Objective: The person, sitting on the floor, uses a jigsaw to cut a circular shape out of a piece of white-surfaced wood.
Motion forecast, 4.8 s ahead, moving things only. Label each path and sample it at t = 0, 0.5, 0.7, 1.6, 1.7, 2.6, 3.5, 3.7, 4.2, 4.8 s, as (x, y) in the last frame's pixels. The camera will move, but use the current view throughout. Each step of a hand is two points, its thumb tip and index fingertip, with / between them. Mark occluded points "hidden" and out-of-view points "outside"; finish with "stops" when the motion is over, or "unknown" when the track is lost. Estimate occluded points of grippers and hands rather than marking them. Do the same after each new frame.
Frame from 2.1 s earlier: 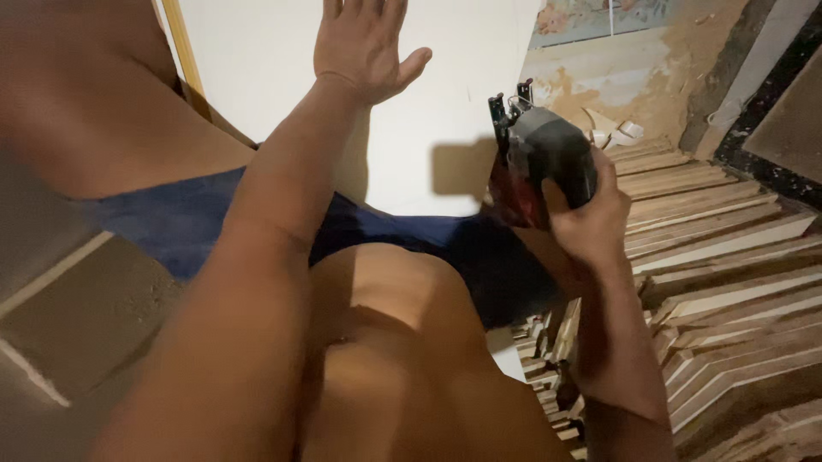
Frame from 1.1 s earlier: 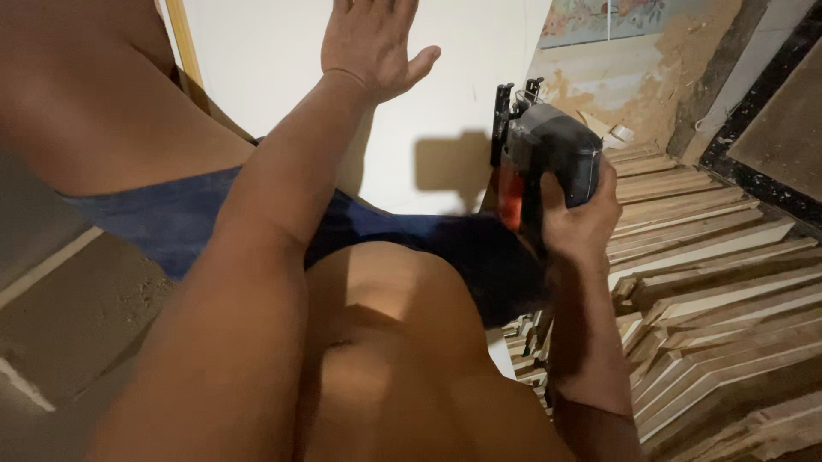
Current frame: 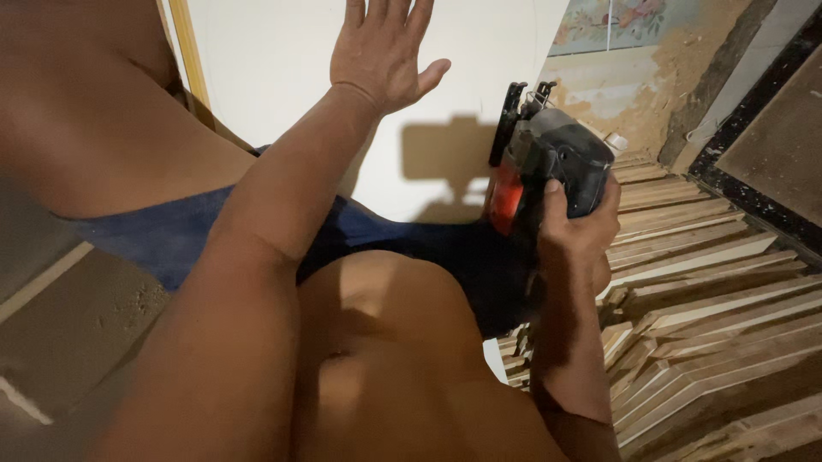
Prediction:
black and red jigsaw: (547, 159) (552, 152) (555, 151) (564, 134) (566, 129) (573, 112) (582, 95) (582, 91) (586, 80) (588, 67)
white-surfaced wooden board: (375, 80) (377, 72) (377, 67) (380, 67) (380, 68) (380, 65) (381, 59) stops
right hand: (556, 185)/(591, 169) (560, 177)/(602, 164) (563, 173)/(603, 157) (574, 155)/(615, 137) (575, 153)/(616, 135) (585, 135)/(624, 114) (593, 117)/(639, 87) (594, 114)/(638, 82) (598, 102)/(638, 73) (601, 90)/(645, 55)

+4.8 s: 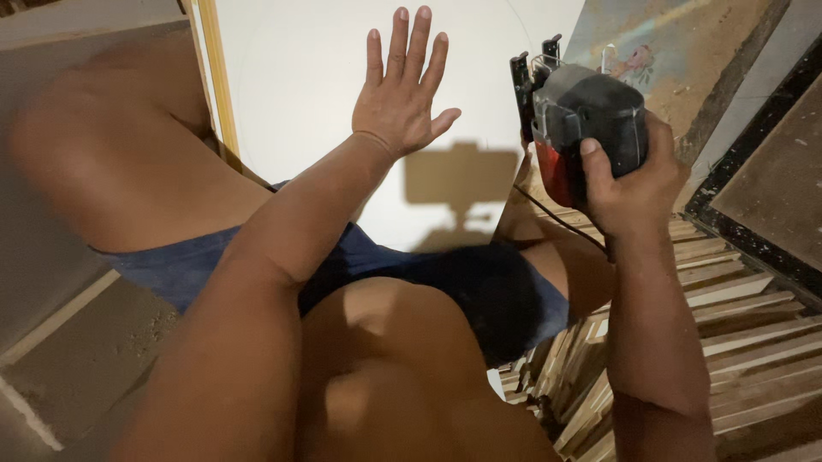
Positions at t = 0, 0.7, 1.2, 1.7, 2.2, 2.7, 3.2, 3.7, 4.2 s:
black and red jigsaw: (582, 123) (583, 112) (584, 101) (584, 91) (585, 78) (581, 65) (580, 52) (575, 36) (573, 17)
right hand: (594, 144)/(633, 114) (594, 130)/(636, 97) (596, 121)/(637, 83) (596, 110)/(640, 67) (597, 99)/(642, 54) (598, 86)/(638, 38) (593, 76)/(631, 19) (591, 59)/outside (591, 40)/outside

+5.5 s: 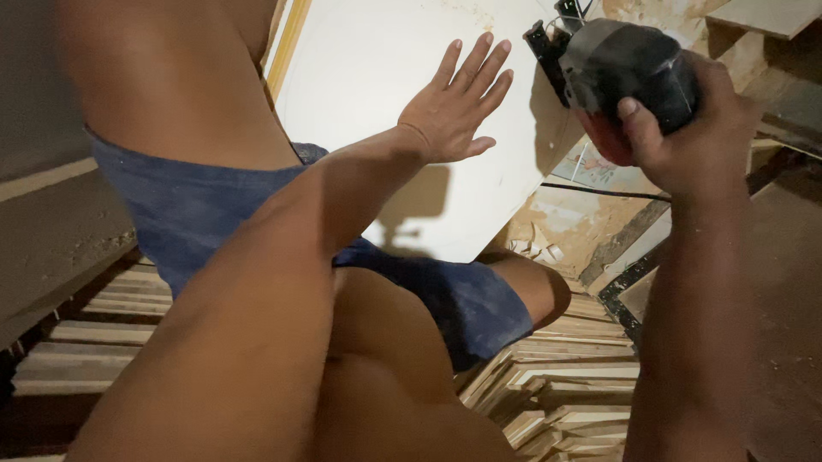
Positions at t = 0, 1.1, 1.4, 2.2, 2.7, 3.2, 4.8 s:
black and red jigsaw: (619, 80) (612, 54) (608, 48) (599, 32) (587, 26) (564, 41) (627, 315)
white-surfaced wooden board: (426, 105) (429, 104) (427, 105) (425, 106) (424, 103) (416, 94) (512, 138)
left hand: (491, 144)/(510, 72) (491, 147)/(510, 74) (491, 147)/(511, 74) (491, 148)/(508, 75) (492, 148)/(506, 81) (480, 132)/(498, 100) outside
right hand: (632, 105)/(679, 59) (626, 85)/(669, 32) (623, 80)/(667, 24) (619, 69)/(654, 5) (603, 50)/outside (578, 34)/(622, 0) (629, 329)/(668, 325)

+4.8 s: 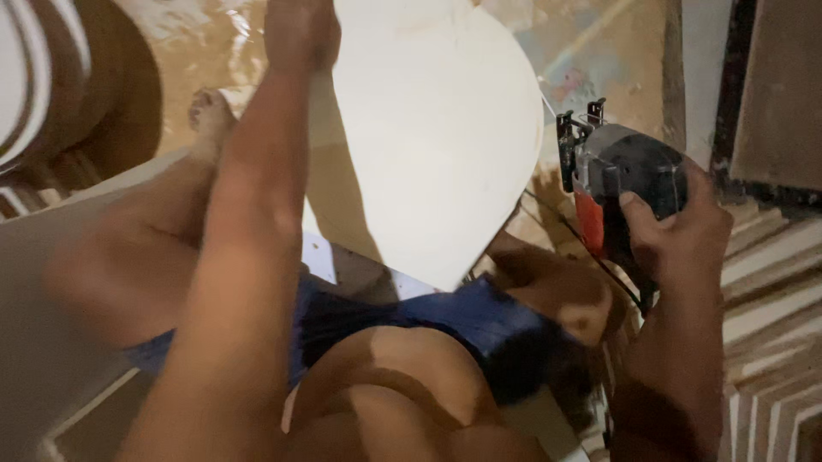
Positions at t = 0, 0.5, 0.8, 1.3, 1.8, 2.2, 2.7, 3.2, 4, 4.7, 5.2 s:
black and red jigsaw: (620, 186) (537, 195) (498, 213) (480, 227) (474, 227) (479, 221) (477, 215) (478, 206) (476, 192) (473, 177) (474, 165)
white-surfaced wooden board: (417, 135) (384, 154) (364, 165) (330, 185) (336, 193) (334, 193) (334, 191) stops
right hand: (628, 197)/(675, 163) (544, 213)/(581, 189) (506, 225)/(543, 199) (490, 237)/(520, 213) (480, 234)/(513, 213) (485, 232)/(519, 212) (486, 227)/(518, 209) (488, 217)/(517, 194) (484, 201)/(514, 176) (483, 186)/(507, 160) (483, 174)/(510, 145)

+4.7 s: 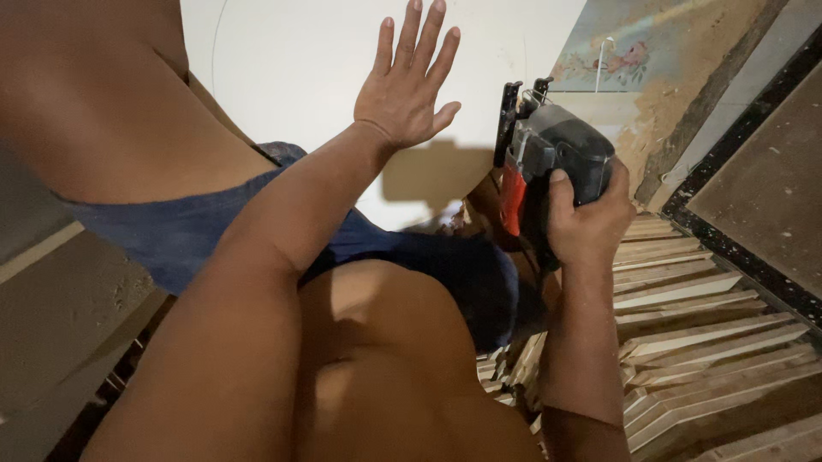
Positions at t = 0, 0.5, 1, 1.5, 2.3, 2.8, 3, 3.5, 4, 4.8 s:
black and red jigsaw: (554, 157) (561, 144) (566, 135) (569, 119) (571, 94) (573, 78) (574, 72) (573, 57) (571, 41) (564, 17)
right hand: (564, 174)/(598, 155) (571, 161)/(611, 140) (575, 149)/(615, 124) (580, 136)/(619, 109) (585, 108)/(625, 77) (588, 93)/(627, 58) (589, 89)/(632, 50) (589, 72)/(625, 33) (590, 56)/(624, 20) (585, 34)/outside

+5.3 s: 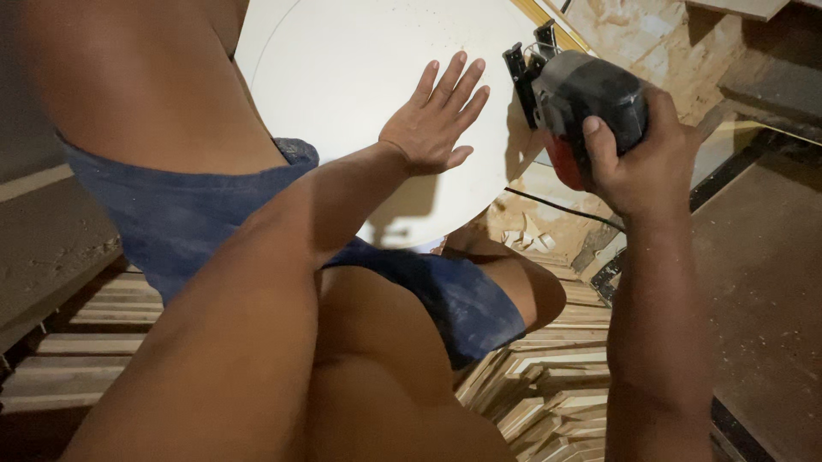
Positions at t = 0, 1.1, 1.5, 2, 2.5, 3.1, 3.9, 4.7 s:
black and red jigsaw: (582, 107) (581, 86) (580, 80) (580, 71) (573, 64) (568, 49) (562, 40) (528, 50)
left hand: (467, 152)/(487, 88) (470, 153)/(489, 87) (472, 154)/(490, 90) (472, 154)/(490, 91) (472, 156)/(490, 92) (473, 153)/(491, 90) (473, 155)/(489, 93) (467, 154)/(478, 106)
right hand: (596, 121)/(627, 93) (595, 101)/(631, 63) (595, 94)/(630, 52) (596, 89)/(633, 41) (590, 80)/(621, 34) (586, 73)/(615, 17) (577, 59)/(608, 9) (546, 29)/(574, 24)

